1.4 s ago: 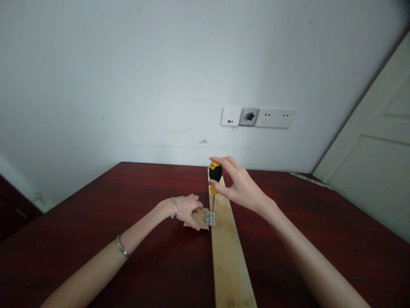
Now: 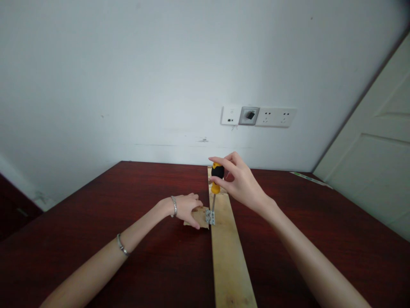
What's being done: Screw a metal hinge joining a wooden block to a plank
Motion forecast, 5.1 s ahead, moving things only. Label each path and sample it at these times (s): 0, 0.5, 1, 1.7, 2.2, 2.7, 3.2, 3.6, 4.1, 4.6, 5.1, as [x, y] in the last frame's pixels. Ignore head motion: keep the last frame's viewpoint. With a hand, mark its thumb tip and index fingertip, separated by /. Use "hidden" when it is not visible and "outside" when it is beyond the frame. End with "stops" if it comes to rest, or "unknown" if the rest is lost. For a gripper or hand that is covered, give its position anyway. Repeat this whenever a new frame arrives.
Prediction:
yellow and black screwdriver: [217, 182] [216, 181] [216, 180] [231, 174] [230, 175] [229, 176] [229, 177] [230, 177] [229, 178] [230, 180] [228, 183]
silver screw: hidden hidden hidden hidden hidden hidden hidden [214, 216] [214, 217] [214, 216] [189, 186]
left hand: [199, 232]/[201, 210] [200, 232]/[201, 210] [200, 233]/[202, 211] [206, 217]/[209, 205] [211, 214]/[213, 214] [211, 215]/[211, 213] [211, 215]/[212, 212] [212, 215]/[212, 212] [211, 214]/[211, 213] [212, 209]/[213, 208] [188, 184]/[188, 184]
right hand: [214, 177]/[209, 160] [216, 177]/[211, 158] [216, 177]/[211, 157] [229, 168]/[228, 148] [229, 170]/[227, 151] [229, 170]/[227, 151] [228, 171]/[226, 153] [229, 171]/[227, 152] [230, 172]/[226, 153] [231, 174]/[228, 154] [227, 175]/[225, 156]

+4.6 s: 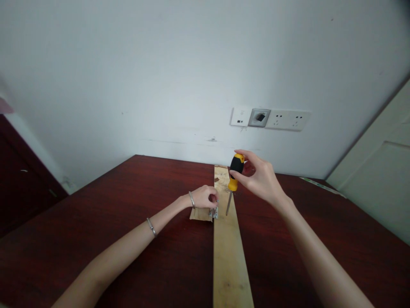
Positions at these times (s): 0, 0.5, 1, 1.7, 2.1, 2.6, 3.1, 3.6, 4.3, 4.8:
yellow and black screwdriver: [234, 177] [232, 179] [227, 185] [226, 186] [227, 185] [231, 179] [237, 178] [230, 181] [224, 186] [223, 187]
silver screw: [217, 208] [196, 180] [157, 190] [128, 209] [127, 209] [128, 207] stops
left hand: [216, 205]/[217, 203] [195, 179]/[195, 180] [159, 188]/[159, 189] [132, 203]/[131, 204] [133, 203]/[132, 204] [163, 171]/[163, 172] [200, 225]/[210, 201] [203, 226]/[210, 205] stops
right hand: [236, 171]/[234, 153] [231, 173]/[231, 155] [225, 178]/[225, 159] [222, 179]/[223, 160] [224, 178]/[225, 159] [229, 174]/[235, 151] [237, 174]/[245, 152] [232, 180]/[237, 156] [225, 184]/[229, 160] [225, 186]/[227, 161]

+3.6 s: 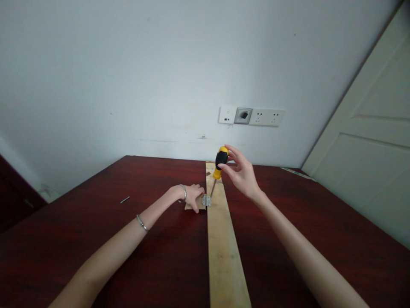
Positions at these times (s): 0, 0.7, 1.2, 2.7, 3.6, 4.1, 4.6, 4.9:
yellow and black screwdriver: [219, 168] [214, 172] stops
right hand: [220, 166]/[224, 146] [215, 170]/[217, 150] [214, 172]/[216, 151] [213, 173]/[213, 158] [215, 170]/[213, 155] [215, 171]/[213, 155] [213, 172]/[211, 155] [216, 171]/[212, 151]

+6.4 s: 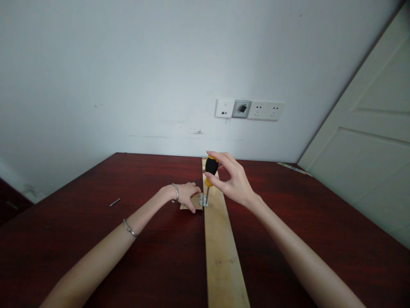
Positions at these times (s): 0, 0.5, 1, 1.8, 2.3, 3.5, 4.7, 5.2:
yellow and black screwdriver: [210, 175] [211, 176] [211, 174] [209, 174] [224, 166] [221, 193] stops
left hand: [195, 215]/[200, 195] [195, 215]/[200, 195] [194, 215]/[200, 195] [195, 215]/[201, 195] [193, 216]/[200, 195] [204, 204]/[204, 205] [204, 204]/[205, 204] [203, 194]/[204, 192]
right hand: [209, 174]/[206, 153] [208, 173]/[208, 153] [211, 172]/[208, 150] [210, 173]/[208, 151] [224, 162]/[228, 141] [216, 182]/[215, 173] stops

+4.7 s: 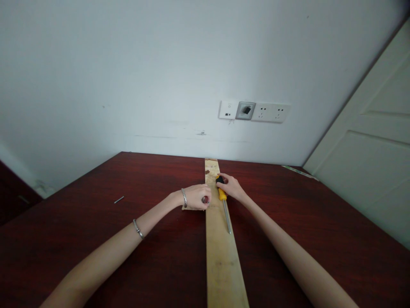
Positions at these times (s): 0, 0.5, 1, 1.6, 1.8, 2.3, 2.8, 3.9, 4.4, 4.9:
silver screw: hidden [208, 192] [178, 177] [116, 189] [117, 193] [118, 195] [114, 195] stops
left hand: [206, 205]/[206, 205] [205, 195]/[206, 193] [175, 178]/[175, 178] [111, 190]/[113, 190] [113, 194]/[114, 195] [114, 195]/[115, 196] [89, 208]/[90, 211] [192, 219]/[199, 189] [188, 213]/[199, 192] [192, 219]/[198, 196]

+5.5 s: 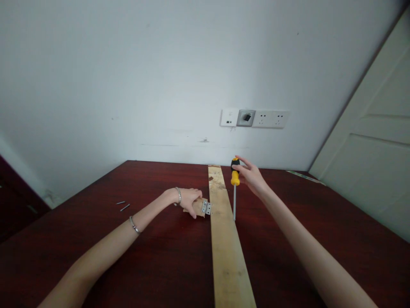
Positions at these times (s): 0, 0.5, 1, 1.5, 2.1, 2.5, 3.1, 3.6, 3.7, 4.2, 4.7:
yellow and black screwdriver: [235, 179] [244, 151] [233, 148] [227, 153] [224, 155] [222, 156] [219, 159] stops
small wooden block with metal hinge: [199, 206] [202, 200] [205, 198] [205, 199] [206, 200] stops
left hand: [195, 221]/[200, 202] [201, 214]/[204, 195] [205, 212]/[207, 192] [206, 212]/[208, 192] [206, 212]/[207, 193] [207, 213]/[207, 194] [207, 214]/[206, 196] stops
right hand: [232, 166]/[234, 157] [246, 140]/[254, 127] [234, 144]/[248, 117] [227, 149]/[239, 123] [223, 152]/[234, 125] [221, 154]/[230, 128] [215, 160]/[224, 136] [222, 158]/[224, 129] [224, 157]/[223, 130] [220, 156]/[221, 137] [222, 152]/[226, 130]

